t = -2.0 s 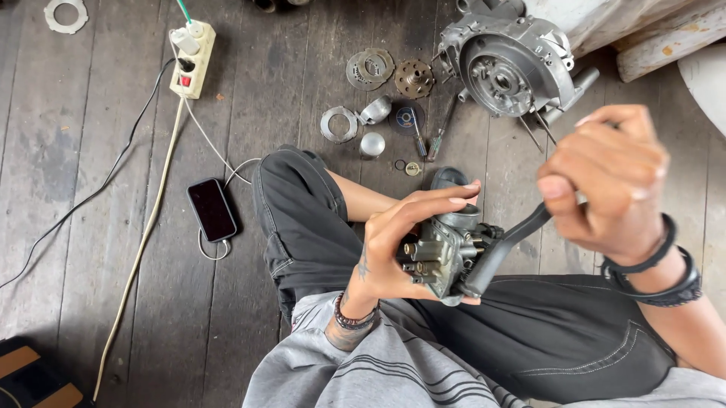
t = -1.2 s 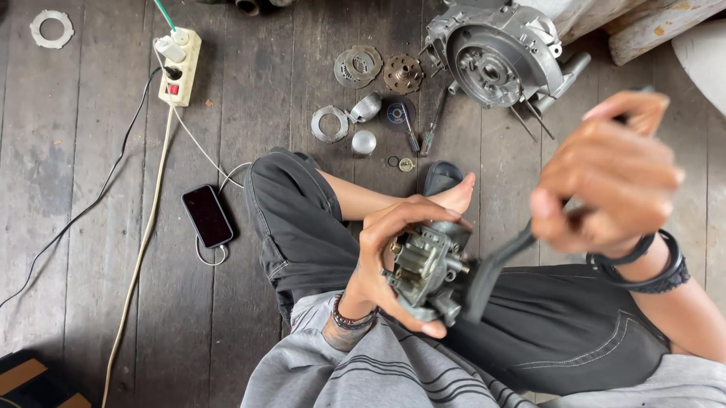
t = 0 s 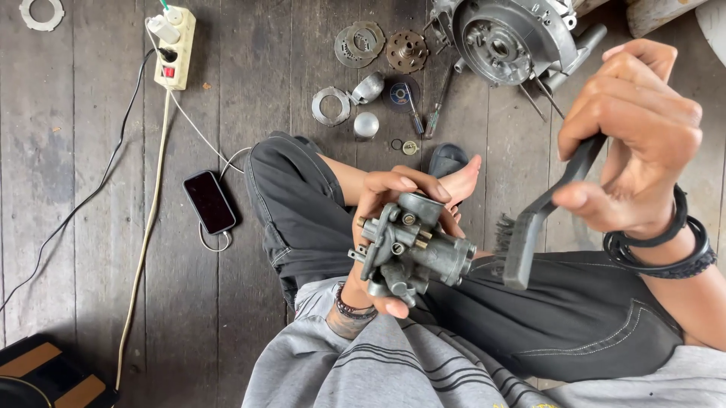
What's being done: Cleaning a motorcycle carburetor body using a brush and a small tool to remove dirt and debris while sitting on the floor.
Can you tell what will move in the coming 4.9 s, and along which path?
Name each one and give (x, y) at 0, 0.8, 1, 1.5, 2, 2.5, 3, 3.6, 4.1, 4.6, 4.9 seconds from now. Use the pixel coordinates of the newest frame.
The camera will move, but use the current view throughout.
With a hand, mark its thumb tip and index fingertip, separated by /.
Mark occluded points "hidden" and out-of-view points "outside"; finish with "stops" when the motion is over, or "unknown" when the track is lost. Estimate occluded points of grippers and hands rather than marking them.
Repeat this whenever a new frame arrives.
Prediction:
gray metal carburetor body: (408, 249) (428, 282) (429, 268) (430, 307) (419, 277) (384, 212) (402, 178) (423, 194) (406, 194) (421, 198) (422, 203)
black wire brush: (561, 187) (553, 230) (558, 188) (564, 202) (497, 219) (493, 185) (482, 178) (516, 175) (507, 190) (503, 208) (519, 196)
left hand: (407, 311)/(409, 183) (450, 346)/(464, 230) (460, 330)/(460, 219) (459, 373)/(454, 261) (450, 333)/(446, 227) (323, 215)/(404, 157) (339, 185)/(425, 126) (393, 222)/(424, 180) (406, 245)/(419, 146) (426, 248)/(429, 157) (409, 239)/(445, 163)
right hand: (545, 188)/(571, 170) (498, 254)/(554, 225) (488, 205)/(567, 189) (499, 221)/(568, 199) (469, 238)/(503, 210) (483, 205)/(501, 185) (479, 191)/(475, 174) (506, 178)/(514, 169) (496, 195)/(507, 187) (497, 207)/(506, 201) (509, 195)/(519, 191)

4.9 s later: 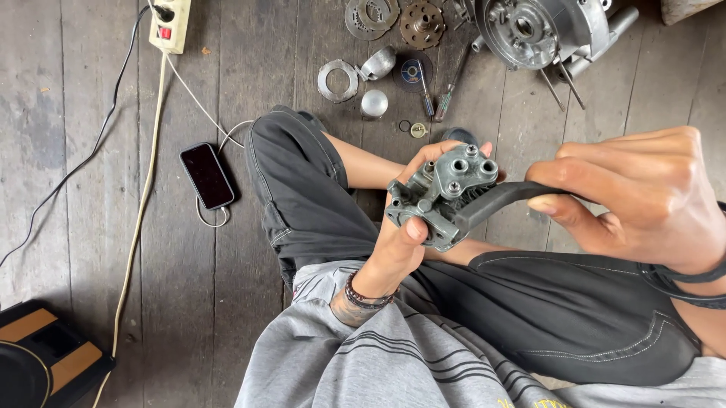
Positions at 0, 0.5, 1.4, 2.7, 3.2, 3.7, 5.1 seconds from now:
gray metal carburetor body: (440, 193) (408, 181) (436, 180) (443, 160) (443, 183) (370, 107) (435, 160)
black wire brush: (544, 189) (528, 189) (529, 171) (591, 148) (621, 222) (469, 254) (542, 168)
left hand: (426, 232)/(466, 150) (375, 216)/(432, 133) (432, 218)/(440, 130) (386, 208)/(450, 118) (378, 240)/(480, 134) (329, 136)/(384, 69) (462, 232)/(403, 116)
right hand: (533, 188)/(545, 184) (529, 191)/(535, 187) (523, 162)/(514, 154) (569, 156)/(568, 141) (611, 243)/(589, 214) (435, 240)/(395, 237) (526, 160)/(544, 158)

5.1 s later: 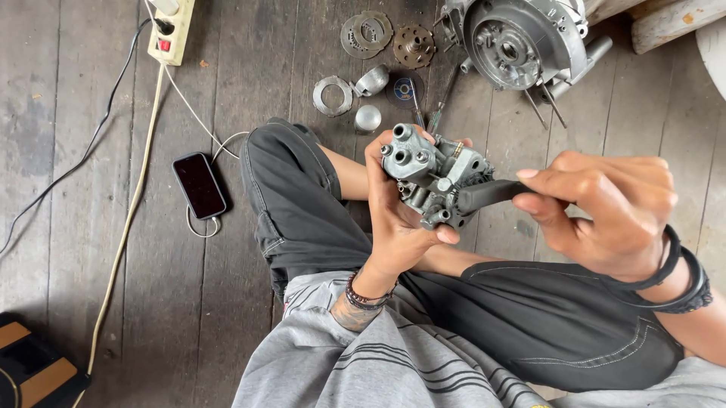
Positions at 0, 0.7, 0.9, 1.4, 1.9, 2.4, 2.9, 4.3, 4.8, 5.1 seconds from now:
gray metal carburetor body: (433, 177) (435, 188) (429, 189) (425, 190) (423, 212) (426, 204) (430, 194) (442, 209) (425, 202) (451, 217)
black wire brush: (531, 188) (543, 191) (544, 192) (535, 213) (553, 193) (540, 227) (543, 225) (536, 228) (552, 198) (616, 187)
left hand: (458, 246)/(403, 135) (461, 244)/(407, 147) (460, 241)/(404, 152) (457, 255)/(395, 150) (432, 291)/(398, 163) (446, 275)/(399, 164) (453, 264)/(406, 149) (478, 265)/(419, 169) (466, 249)/(402, 165) (491, 259)/(442, 176)
right hand: (516, 180)/(533, 179) (533, 198)/(544, 189) (528, 193)/(532, 184) (515, 218)/(518, 210) (551, 191)/(554, 178) (507, 240)/(534, 219) (508, 238)/(534, 221) (510, 222)/(534, 218) (524, 200)/(541, 190) (587, 174)/(597, 182)

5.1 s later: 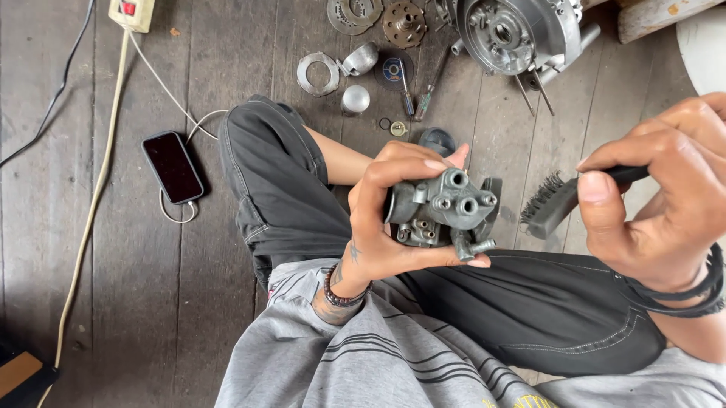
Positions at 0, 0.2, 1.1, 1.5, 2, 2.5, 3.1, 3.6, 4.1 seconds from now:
gray metal carburetor body: (444, 209) (461, 231) (476, 261) (482, 250) (476, 249) (510, 233) (472, 212) (474, 207) (470, 189)
black wire brush: (610, 177) (600, 186) (618, 191) (611, 231) (585, 236) (626, 212) (578, 245) (606, 167) (589, 150)
left hand: (483, 251)/(435, 165) (494, 296)/(471, 182) (505, 317)/(500, 222) (515, 290)/(500, 216) (517, 298)/(487, 213) (518, 325)/(500, 191) (476, 239)/(473, 225) (464, 238)/(466, 151) (408, 264)/(439, 153)
right hand: (582, 163)/(590, 171) (572, 171)/(583, 180) (589, 184)/(588, 189) (607, 352)/(554, 204) (494, 276)/(509, 225) (544, 243)/(558, 200) (488, 248)/(523, 213) (520, 209)/(531, 168) (531, 172)/(503, 145)

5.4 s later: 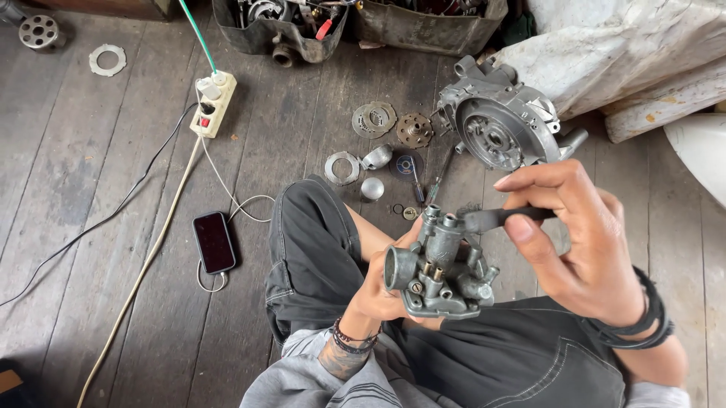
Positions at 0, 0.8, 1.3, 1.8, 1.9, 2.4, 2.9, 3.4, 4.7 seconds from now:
gray metal carburetor body: (439, 267) (448, 265) (455, 256) (459, 256) (451, 257) (451, 254) (447, 255) (424, 249) (408, 253)
black wire brush: (522, 213) (538, 209) (540, 229) (525, 227) (556, 199) (524, 222) (533, 221) (513, 210) (546, 179)
left hand: (427, 307)/(427, 218) (444, 302)/(426, 220) (443, 275)/(431, 225) (452, 283)/(436, 222) (445, 283)/(426, 216) (444, 277)/(429, 217) (445, 297)/(419, 215) (421, 297)/(423, 203) (394, 295)/(426, 212)
right hand: (509, 219)/(508, 191) (491, 213)/(514, 202) (492, 227)/(512, 223) (480, 234)/(502, 218) (499, 192)/(528, 192) (478, 224)/(499, 215) (478, 217)/(514, 220) (463, 211)/(495, 210) (498, 160)/(527, 174)

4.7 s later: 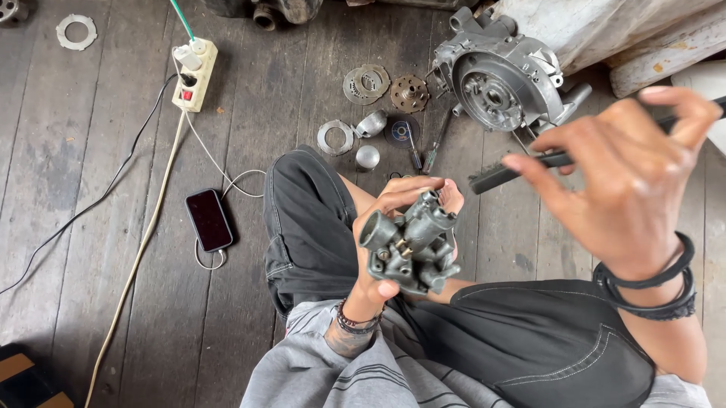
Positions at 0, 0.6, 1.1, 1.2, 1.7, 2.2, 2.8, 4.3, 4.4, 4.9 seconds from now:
gray metal carburetor body: (411, 243) (425, 248) (431, 235) (423, 224) (427, 231) (410, 228) (416, 241) (408, 219) (411, 221) (425, 232)
black wire brush: (561, 158) (555, 193) (533, 193) (545, 177) (561, 183) (546, 200) (513, 210) (491, 218) (497, 219) (523, 219)
left hand: (396, 288)/(429, 197) (422, 300)/(440, 199) (448, 286)/(439, 183) (432, 275)/(428, 174) (427, 281)/(432, 182) (365, 209)/(444, 192) (379, 208)/(440, 194) (418, 260)/(413, 165) (424, 257)/(419, 167) (436, 276)/(434, 183)
right hand: (508, 137)/(540, 152) (515, 212)/(530, 198) (473, 207)/(501, 191) (481, 178)/(526, 168) (484, 187)/(533, 177) (491, 207)/(515, 192) (476, 284)/(483, 194) (480, 227)/(482, 216) (484, 226)/(486, 215) (506, 220)/(510, 213)

